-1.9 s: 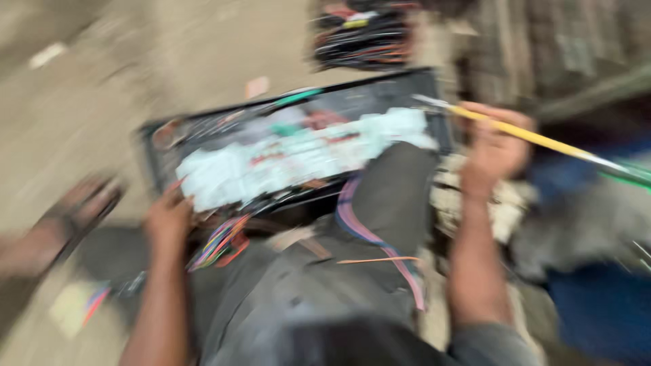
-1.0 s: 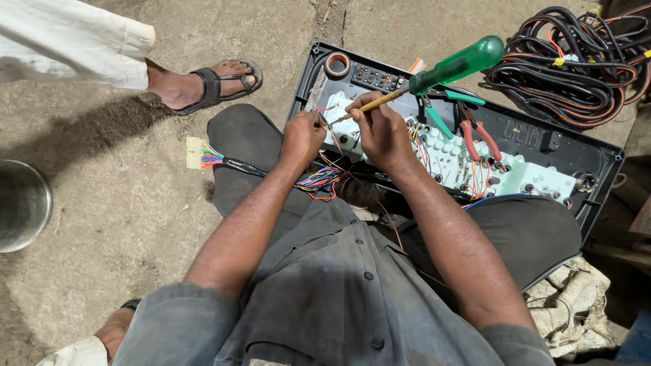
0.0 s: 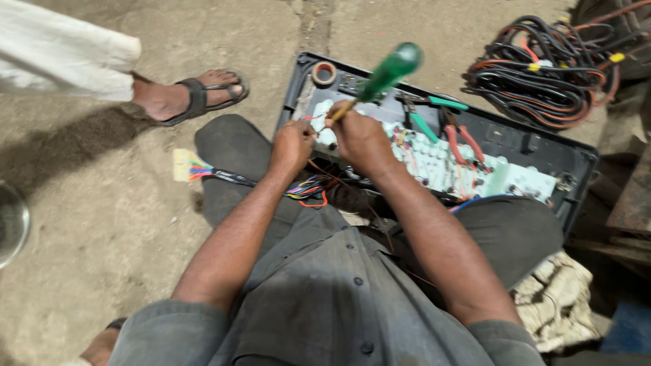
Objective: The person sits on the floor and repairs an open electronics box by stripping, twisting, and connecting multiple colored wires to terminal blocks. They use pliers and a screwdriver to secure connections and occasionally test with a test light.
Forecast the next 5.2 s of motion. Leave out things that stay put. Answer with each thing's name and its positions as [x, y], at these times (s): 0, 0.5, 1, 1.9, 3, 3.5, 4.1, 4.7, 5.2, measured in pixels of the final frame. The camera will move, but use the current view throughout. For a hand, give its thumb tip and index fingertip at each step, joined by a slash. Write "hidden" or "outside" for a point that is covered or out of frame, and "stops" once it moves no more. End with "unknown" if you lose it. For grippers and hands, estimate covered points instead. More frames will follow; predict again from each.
green-handled screwdriver: [364, 95] [289, 110] [275, 102] [268, 98] [251, 100] [253, 97] [216, 59] [218, 36] [238, 58]
thin brown wire: [341, 183] [351, 192] [366, 206] stops
left hand: [312, 133]/[311, 131] [288, 126]/[284, 117] [294, 111]/[288, 104] [277, 109]/[275, 110] [251, 101]/[254, 104] [256, 92]/[250, 90] [207, 47]/[210, 48] [204, 23]/[209, 29] [248, 68]/[240, 54]
right hand: [326, 123]/[333, 113] [306, 133]/[308, 121] [600, 240]/[620, 209] outside [520, 221]/[529, 216] [515, 224]/[518, 213] [427, 269]/[425, 263] [389, 226]/[388, 218] [456, 242]/[458, 236]

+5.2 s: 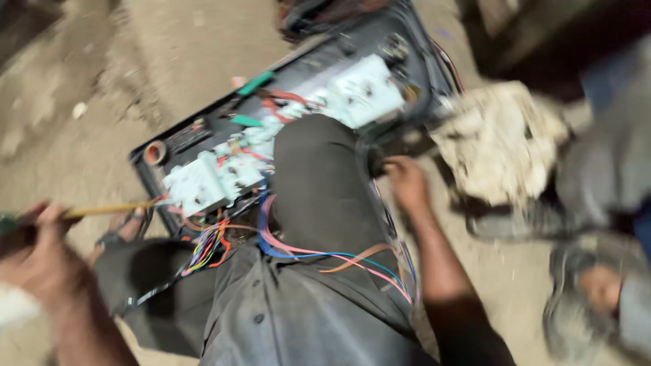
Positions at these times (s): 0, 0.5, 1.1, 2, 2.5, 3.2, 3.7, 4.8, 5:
green-handled screwdriver: [41, 217] [70, 221] [127, 215] [115, 144] [116, 155] [105, 180] [110, 183] [113, 187] [115, 165]
thin brown wire: [242, 227] [242, 227] [242, 227] [242, 227] [286, 194] [286, 198] [289, 197] [284, 199] [282, 200]
left hand: [56, 216]/[43, 212] [81, 215]/[55, 206] [127, 213]/[122, 207] [131, 168]/[124, 166] [211, 190]/[199, 188] [200, 189]/[199, 186] [205, 195]/[200, 191] [202, 194]/[198, 193] [199, 194]/[196, 191]
right hand: [389, 166]/[389, 159] [353, 43]/[367, 40] outside [119, 176]/[88, 167] [114, 186]/[112, 172] [107, 209]/[83, 193] [125, 205]/[92, 190] [98, 219]/[80, 204] [117, 203]/[107, 184]

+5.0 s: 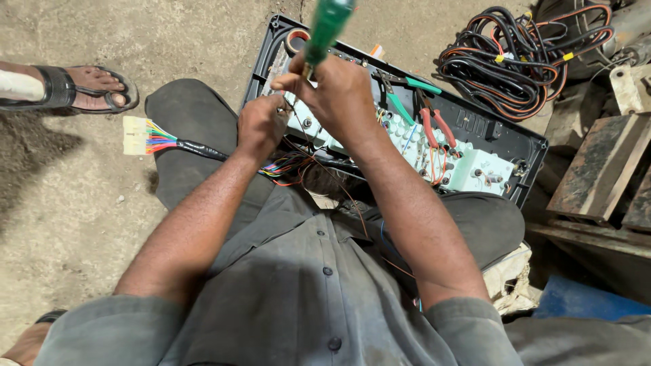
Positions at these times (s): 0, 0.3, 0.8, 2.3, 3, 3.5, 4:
green-handled screwdriver: [314, 55] [283, 68] [275, 62] [276, 64] [275, 66] [277, 64] [288, 72]
thin brown wire: [334, 177] [332, 179] [312, 174] stops
left hand: [287, 112]/[287, 106] [286, 113]/[285, 106] [277, 116]/[275, 106] [272, 111]/[272, 107] [271, 112]/[271, 116] [271, 114]/[272, 115] [268, 105]/[269, 112]
right hand: [280, 81]/[287, 58] [282, 93]/[287, 71] [268, 89]/[280, 65] [268, 87]/[280, 64] [279, 93]/[280, 62] [273, 88]/[287, 59] [275, 90]/[294, 59]

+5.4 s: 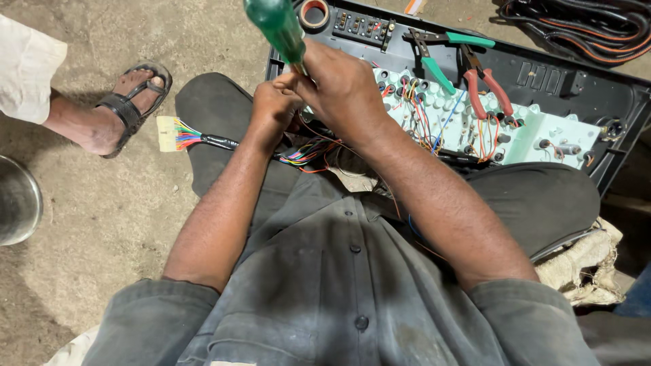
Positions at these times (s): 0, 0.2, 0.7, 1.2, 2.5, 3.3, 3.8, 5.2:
green-handled screwdriver: [293, 56] [302, 63] [298, 53] [289, 59] hidden [590, 118] [584, 111] [584, 111]
red-handled pliers: [480, 83] [480, 83] [480, 83] [480, 83] [480, 83] [480, 83] [480, 83] [484, 68]
thin brown wire: [346, 146] [350, 151] [350, 149] hidden [347, 157] [335, 154] [341, 161] [351, 168]
left hand: [299, 102]/[298, 105] [305, 94]/[302, 101] [306, 93]/[301, 99] [301, 98]/[303, 105] [302, 94]/[298, 95] [291, 104]/[287, 94] [289, 114]/[288, 101] [319, 154]/[317, 144]
right hand: [288, 77]/[292, 50] [295, 87]/[280, 49] [292, 79]/[282, 41] [288, 79]/[299, 67] outside [580, 160]/[588, 154] [601, 174]/[611, 164] [475, 74]/[516, 58]

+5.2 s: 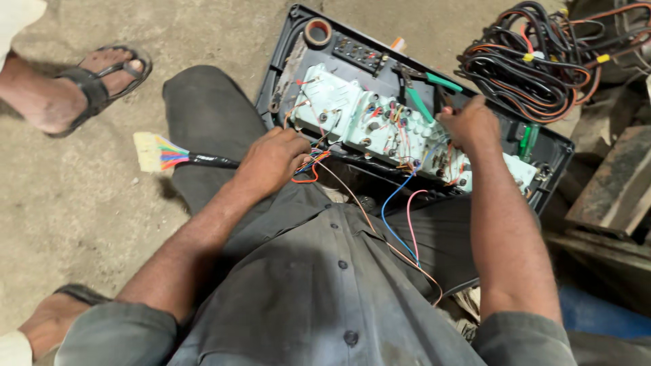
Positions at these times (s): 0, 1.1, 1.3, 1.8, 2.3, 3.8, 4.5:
red-handled pliers: [450, 110] [349, 172] [345, 165] [338, 151] [368, 149] [331, 127] [395, 134]
thin brown wire: [336, 177] [356, 148] [358, 150] [360, 147] [331, 130] [315, 123] [312, 118]
left hand: [307, 161]/[306, 150] [325, 125]/[320, 122] [326, 127]/[322, 125] [327, 133]/[324, 128] [321, 122]/[326, 122] [314, 109]/[311, 116] [290, 94]/[296, 103]
right hand: [443, 113]/[474, 106] [345, 204]/[333, 189] [342, 196]/[331, 176] [338, 173]/[339, 157] [357, 174]/[349, 149] [332, 158]/[323, 149] [397, 141]/[385, 125]

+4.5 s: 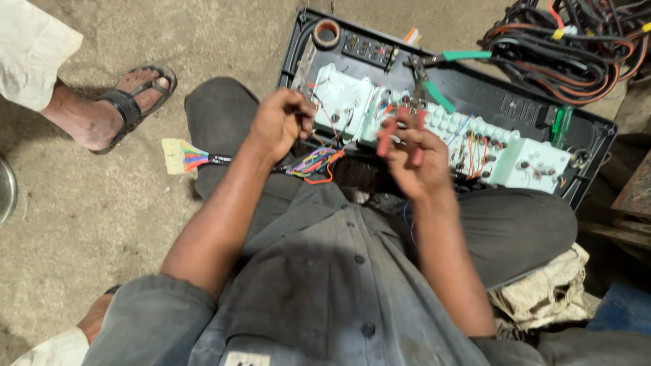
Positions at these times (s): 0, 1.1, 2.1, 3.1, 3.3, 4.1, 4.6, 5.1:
red-handled pliers: [405, 127] [459, 85] stops
thin brown wire: [323, 118] [329, 138] [336, 144] [333, 140] [332, 139] [323, 138] stops
left hand: [301, 96]/[307, 104] [311, 129]/[312, 123] [330, 151]/[332, 145] [331, 145]/[330, 138] [330, 143]/[331, 138] [319, 142]/[322, 140] stops
right hand: [410, 134]/[397, 118] [352, 145]/[352, 135] [344, 150]/[338, 147] [337, 148]/[330, 145] [334, 147]/[328, 143] [331, 149]/[330, 136] [328, 138]/[322, 146] [326, 138]/[323, 146]

